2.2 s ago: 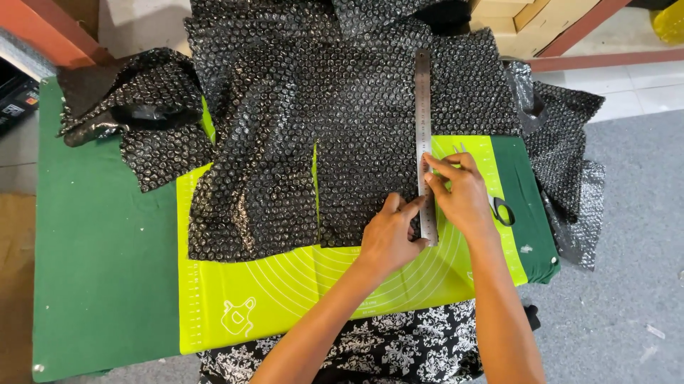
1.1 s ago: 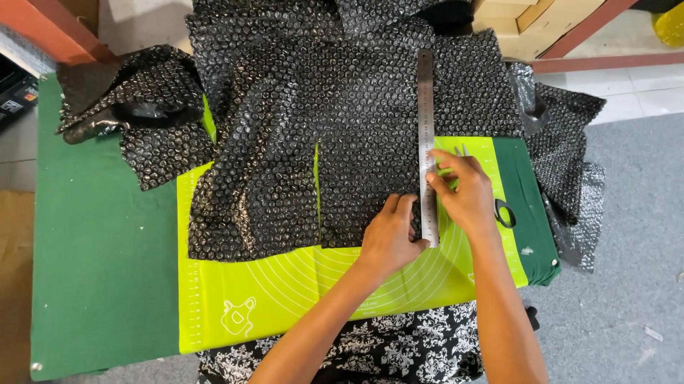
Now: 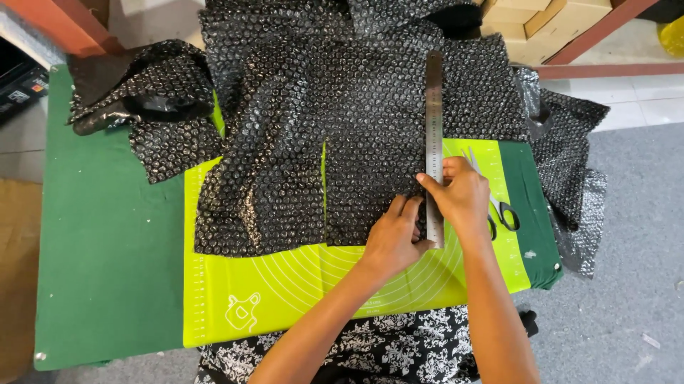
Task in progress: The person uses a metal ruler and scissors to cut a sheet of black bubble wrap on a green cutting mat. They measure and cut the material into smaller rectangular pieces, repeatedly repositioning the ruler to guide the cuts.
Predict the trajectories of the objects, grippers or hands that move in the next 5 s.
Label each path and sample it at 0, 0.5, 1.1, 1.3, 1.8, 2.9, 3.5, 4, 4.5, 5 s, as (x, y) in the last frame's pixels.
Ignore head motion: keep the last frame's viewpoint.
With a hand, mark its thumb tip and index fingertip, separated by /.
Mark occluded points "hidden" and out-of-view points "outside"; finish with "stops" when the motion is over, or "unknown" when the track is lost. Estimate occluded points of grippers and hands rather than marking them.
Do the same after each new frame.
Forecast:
metal ruler: (434, 149) (468, 136) (462, 122) (454, 120) (534, 144) (382, 237) (380, 251) (378, 252) (379, 253) (383, 257)
large black bubble wrap sheet: (335, 133) (335, 134) (321, 167) (324, 166) (380, 134) (339, 149) (340, 152) (340, 152) (340, 152) (346, 148)
left hand: (429, 245)/(419, 199) (415, 243)/(420, 237) (331, 351)/(318, 333) (269, 233)/(222, 206) (275, 103)/(280, 107) (298, 296)/(302, 291) (289, 313)/(293, 302) stops
right hand: (421, 177)/(443, 166) (460, 155)/(458, 158) (453, 136)/(458, 142) (445, 140)/(450, 138) (497, 166)/(504, 173) (408, 219)/(416, 227) (424, 219)/(434, 221) (421, 218)/(433, 220) (424, 222)/(433, 223) (469, 206)/(472, 205)

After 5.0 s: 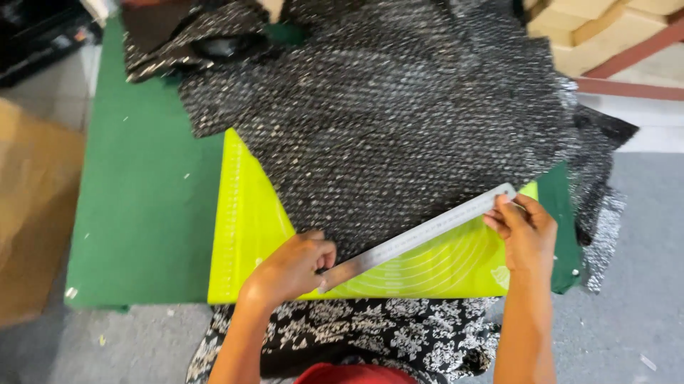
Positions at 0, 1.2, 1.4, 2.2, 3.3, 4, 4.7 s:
metal ruler: (417, 237) (416, 234) (408, 237) (433, 231) (412, 211) (355, 189) (363, 187)
large black bubble wrap sheet: (390, 128) (404, 115) (399, 118) (419, 123) (418, 112) (396, 96) (410, 99)
left hand: (320, 282)/(324, 271) (343, 264)/(333, 253) (309, 213)/(278, 210) (375, 293)/(359, 224) (336, 237)/(324, 213) (288, 127)/(242, 105) (406, 189)/(410, 177)
right hand: (505, 198)/(508, 199) (506, 191)/(530, 179) (504, 191)/(532, 179) (506, 190)/(530, 159) (499, 190)/(509, 189) (461, 193)/(483, 181) (477, 203)/(491, 191)

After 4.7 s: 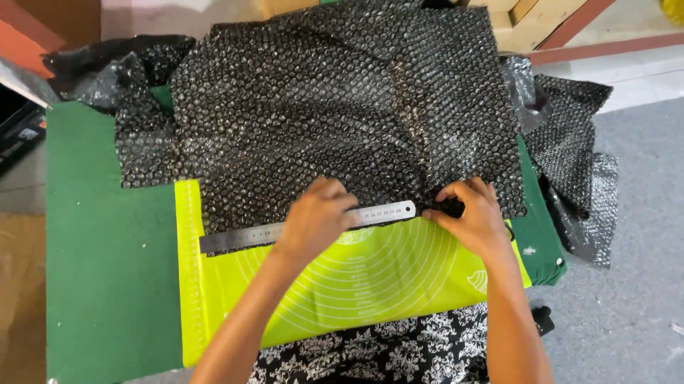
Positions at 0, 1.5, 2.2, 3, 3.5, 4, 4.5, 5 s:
metal ruler: (308, 226) (366, 130) (372, 132) (358, 154) stops
large black bubble wrap sheet: (347, 123) (355, 126) (351, 125) (342, 140) (340, 142) (344, 140) (351, 136) (351, 135)
left hand: (355, 217)/(355, 205) (355, 87)/(340, 81) (371, 161)/(371, 160) (350, 246)/(350, 258) (379, 241)/(370, 240) (377, 238)/(376, 238) (381, 248)/(380, 238) (384, 246)/(379, 235)
right hand: (429, 218)/(441, 202) (418, 218)/(424, 204) (406, 215)/(427, 201) (395, 237)/(408, 228) (396, 236)/(421, 221) (417, 203)/(435, 192) (389, 80)/(417, 69) (396, 82)/(412, 72)

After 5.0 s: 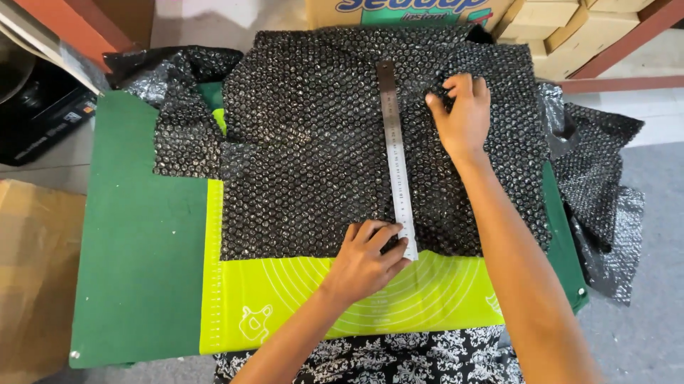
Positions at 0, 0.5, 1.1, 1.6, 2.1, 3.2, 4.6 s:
crumpled black bubble wrap scrap: (176, 101) (176, 101) (176, 101) (176, 101) (165, 109) (168, 118) (168, 118)
left hand: (408, 256)/(404, 244) (405, 252)/(406, 243) (316, 145)/(291, 147) (315, 146)/(291, 147) (268, 162)/(246, 151) (393, 255)/(386, 266) (403, 258)/(392, 258)
right hand: (431, 98)/(449, 90) (450, 178)/(452, 156) (398, 140)/(398, 140) (401, 135)/(400, 136) (404, 196)/(417, 175) (405, 192)/(411, 198) (408, 186)/(406, 188)

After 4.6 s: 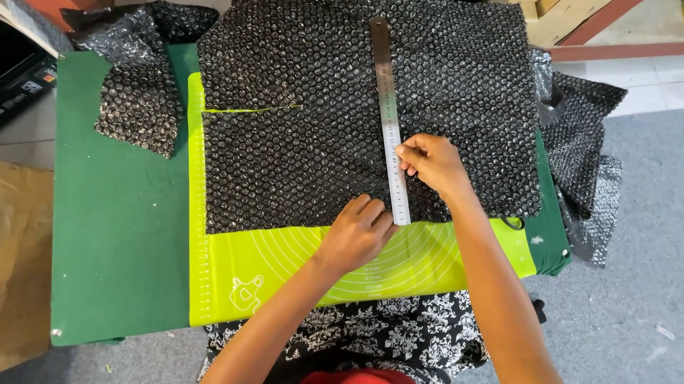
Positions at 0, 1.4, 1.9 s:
left hand: (396, 223)/(385, 223) (394, 222)/(387, 222) (398, 225)/(397, 190)

